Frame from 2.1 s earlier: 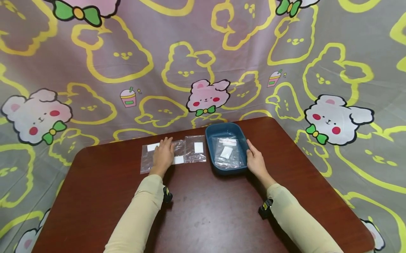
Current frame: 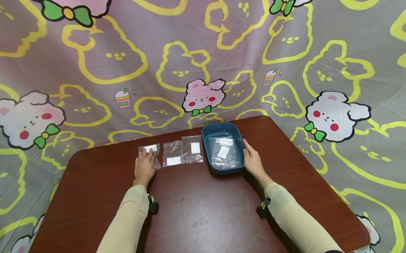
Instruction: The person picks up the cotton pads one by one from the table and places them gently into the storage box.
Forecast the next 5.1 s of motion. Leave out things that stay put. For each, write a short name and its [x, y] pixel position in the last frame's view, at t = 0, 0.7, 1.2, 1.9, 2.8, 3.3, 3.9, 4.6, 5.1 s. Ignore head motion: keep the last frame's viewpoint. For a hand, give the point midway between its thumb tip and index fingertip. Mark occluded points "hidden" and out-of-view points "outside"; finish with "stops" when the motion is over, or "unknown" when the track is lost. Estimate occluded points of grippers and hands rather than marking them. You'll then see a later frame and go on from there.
cotton pad in clear bag: [150, 156] [149, 156] [148, 155] [144, 147] [143, 143] [154, 141] [177, 138] [207, 136] [224, 137]

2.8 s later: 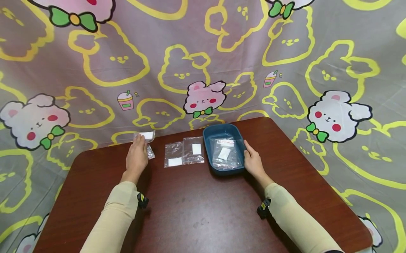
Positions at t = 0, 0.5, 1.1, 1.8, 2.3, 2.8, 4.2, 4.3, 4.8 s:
cotton pad in clear bag: [145, 143] [155, 142] [179, 139] [208, 137] [225, 138] [229, 138] [229, 146] [229, 147] [222, 147]
left hand: [144, 139] [154, 137] [178, 134] [208, 133] [225, 132] [230, 132] [228, 134] [227, 134] [212, 136]

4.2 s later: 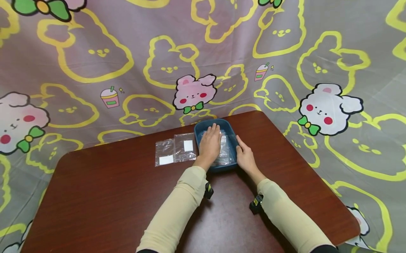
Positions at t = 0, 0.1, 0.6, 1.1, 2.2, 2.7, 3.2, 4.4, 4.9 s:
left hand: [220, 130] [219, 130] [204, 133] [179, 138] [166, 148] stops

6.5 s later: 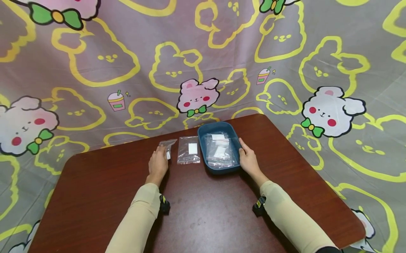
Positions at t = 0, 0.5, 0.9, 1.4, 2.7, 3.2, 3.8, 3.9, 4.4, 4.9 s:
cotton pad in clear bag: [166, 149] [162, 140] [156, 135] [153, 132] [196, 133] [207, 139] [208, 143] [208, 143] [210, 144] [211, 145]
left hand: [165, 149] [162, 139] [156, 134] [153, 130] [196, 131] [213, 132] [199, 135] [197, 136] [203, 142] [199, 139]

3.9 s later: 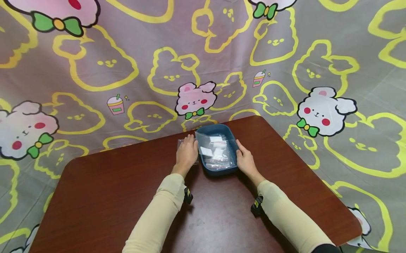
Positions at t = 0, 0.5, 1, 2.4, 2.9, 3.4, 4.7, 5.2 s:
cotton pad in clear bag: [182, 150] [182, 150] [182, 150] [189, 147] [189, 147] [189, 147] [183, 143] [175, 140]
left hand: [195, 138] [201, 143] [197, 140] [194, 148] [194, 148] [193, 149] [185, 144] [178, 140]

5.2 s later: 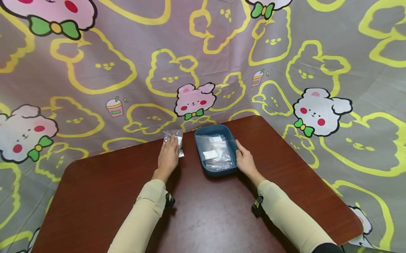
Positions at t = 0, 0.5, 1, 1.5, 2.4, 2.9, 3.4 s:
cotton pad in clear bag: [174, 142] [175, 142] [177, 142] [193, 140] [217, 140] [219, 146] [217, 149]

